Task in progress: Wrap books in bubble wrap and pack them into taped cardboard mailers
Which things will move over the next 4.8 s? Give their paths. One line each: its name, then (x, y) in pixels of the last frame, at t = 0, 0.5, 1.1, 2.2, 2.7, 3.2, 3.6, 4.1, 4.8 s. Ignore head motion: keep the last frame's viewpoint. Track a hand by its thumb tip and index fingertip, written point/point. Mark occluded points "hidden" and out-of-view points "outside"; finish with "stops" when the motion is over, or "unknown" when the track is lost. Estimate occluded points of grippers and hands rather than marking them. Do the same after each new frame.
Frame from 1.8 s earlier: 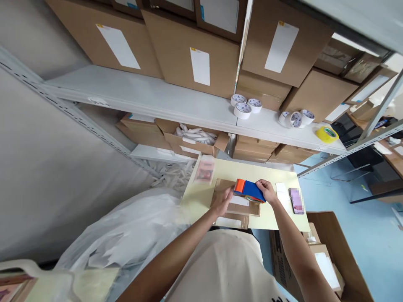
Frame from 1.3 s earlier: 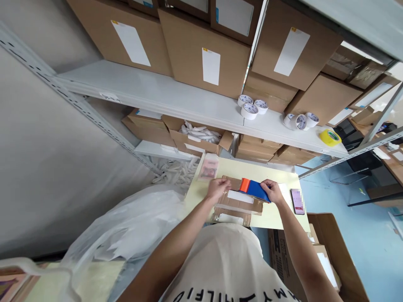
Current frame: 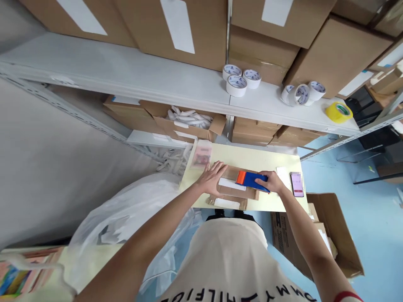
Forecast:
blue and orange tape dispenser: (252, 180) (270, 182) (261, 183) (268, 181) (263, 184) stops
left hand: (222, 196)/(228, 166) (238, 198)/(239, 169) (251, 199)/(252, 186) unknown
right hand: (256, 180)/(256, 179) (271, 181)/(269, 180) (260, 184)/(262, 184) (256, 193)/(257, 177) (253, 174)/(255, 168) (257, 183)/(255, 176) (254, 192)/(252, 185) (263, 184)/(270, 175) (253, 172)/(252, 169)

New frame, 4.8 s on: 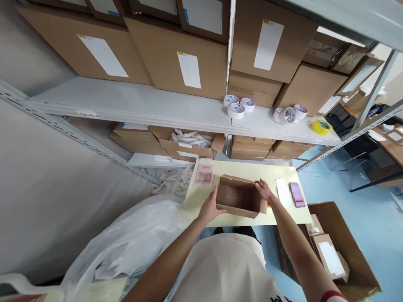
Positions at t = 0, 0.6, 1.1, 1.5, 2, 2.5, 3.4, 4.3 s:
small cardboard box with white labels: (240, 196) (240, 191) (240, 191) (238, 189) (236, 189) (237, 189) (237, 191) (237, 185)
pink bubble-wrapped book: (205, 171) (205, 171) (204, 169) (199, 168) (238, 186) (231, 192) stops
left hand: (225, 211)/(217, 184) (206, 188)/(204, 185) (205, 179)/(198, 176) (190, 179)/(191, 175) (227, 181)/(229, 178) (228, 188)/(230, 180) (209, 205)/(217, 200) (216, 192)/(215, 189)
right hand: (255, 183)/(254, 182) (250, 207)/(264, 192) (250, 208)/(264, 193) (247, 207)/(263, 192) (246, 204)/(261, 189) (247, 204)/(260, 189) (262, 197)/(259, 193) (261, 172)/(260, 168)

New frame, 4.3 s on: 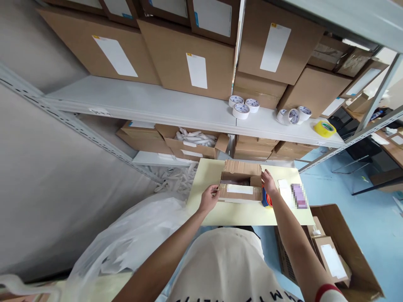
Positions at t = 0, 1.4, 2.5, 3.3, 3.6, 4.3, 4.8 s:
small cardboard box with white labels: (241, 185) (239, 194) stops
blue and orange tape dispenser: (266, 198) (268, 191) (254, 187) (255, 191) (256, 191) (273, 192) (270, 192)
left hand: (219, 190)/(218, 187) (234, 208)/(234, 188) (241, 184)/(242, 188) (214, 192)/(214, 191) (217, 193)/(215, 185) (230, 210)/(231, 182) (262, 213)/(253, 190)
right hand: (264, 172)/(263, 169) (269, 194)/(267, 195) (258, 182)/(265, 190) (257, 186)/(267, 194) (258, 186)/(268, 194) (274, 189)/(283, 195) (271, 190)/(278, 195)

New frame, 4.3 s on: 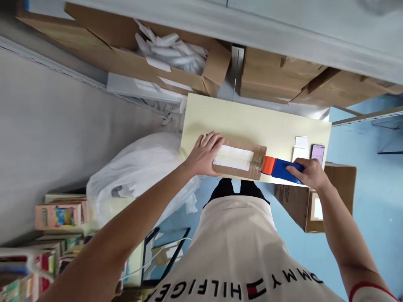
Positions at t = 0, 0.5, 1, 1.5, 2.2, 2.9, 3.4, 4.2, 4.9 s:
small cardboard box with white labels: (236, 158) (236, 158) (236, 158) (236, 158) (236, 158) (233, 159) (229, 161) (235, 149) (245, 153)
blue and orange tape dispenser: (281, 169) (277, 162) (278, 165) (286, 164) (278, 154) (278, 159) stops
left hand: (221, 173)/(226, 140) (260, 180)/(256, 152) (261, 182)/(263, 161) (264, 173)/(267, 154) (224, 162)/(202, 147) (207, 164)/(208, 147) (209, 155)/(206, 145) (218, 151)/(209, 136) (271, 148)/(269, 133)
right hand: (284, 165)/(294, 173) (280, 160)/(287, 165) (280, 163)/(288, 169) (274, 160)/(271, 160) (276, 164)/(273, 157) (251, 169)/(258, 151) unknown

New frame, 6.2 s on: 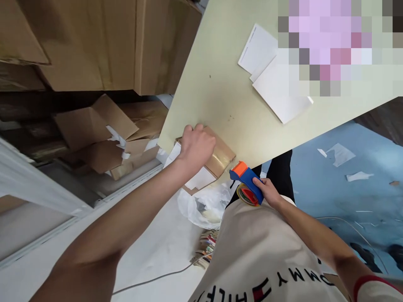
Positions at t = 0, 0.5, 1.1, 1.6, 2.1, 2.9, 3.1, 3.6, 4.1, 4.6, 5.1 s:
small cardboard box with white labels: (205, 161) (200, 160) (188, 168) (183, 159) (187, 157) (177, 155) (175, 157) (177, 157) (187, 157) (188, 155) (173, 175)
blue and orange tape dispenser: (247, 183) (241, 182) (236, 172) (183, 125) (217, 150) (195, 134) (196, 131) (225, 168) (189, 138) (253, 176) (225, 202)
left hand: (210, 141)/(209, 147) (211, 140)/(213, 132) (200, 168)/(201, 147) (170, 137)/(153, 116) (169, 138)/(145, 116) (171, 159)/(143, 149) (175, 155)/(148, 138) (173, 155)/(145, 141) (180, 163)/(157, 146) (182, 161)/(158, 145) (156, 200)/(140, 181)
right hand: (252, 177)/(252, 190) (246, 178)/(245, 189) (241, 160)/(238, 169) (179, 130)/(185, 98) (230, 156)/(214, 133) (204, 141)/(192, 119) (208, 137)/(190, 117) (233, 177)/(224, 151) (194, 142)/(182, 125) (260, 175)/(240, 156) (233, 204)/(220, 183)

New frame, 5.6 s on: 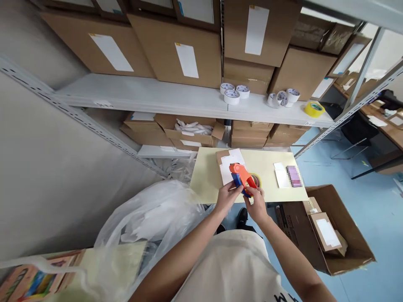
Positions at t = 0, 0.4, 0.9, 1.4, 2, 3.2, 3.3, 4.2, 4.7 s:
blue and orange tape dispenser: (244, 180) (240, 180) (253, 156) (261, 102) stops
left hand: (245, 186)/(243, 181) (239, 183)/(233, 178) (248, 159)/(244, 156) (260, 102)/(253, 99) (248, 118)/(245, 117) (219, 177)/(215, 169) (219, 174)/(215, 167) (231, 164)/(225, 158) (276, 183)/(275, 181)
right hand: (246, 195)/(244, 188) (241, 205)/(248, 187) (256, 172)/(261, 159) (262, 111)/(267, 103) (264, 122)/(269, 113) (251, 181)/(251, 174) (255, 176)/(253, 172) (264, 171)/(263, 170) (283, 188)/(276, 185)

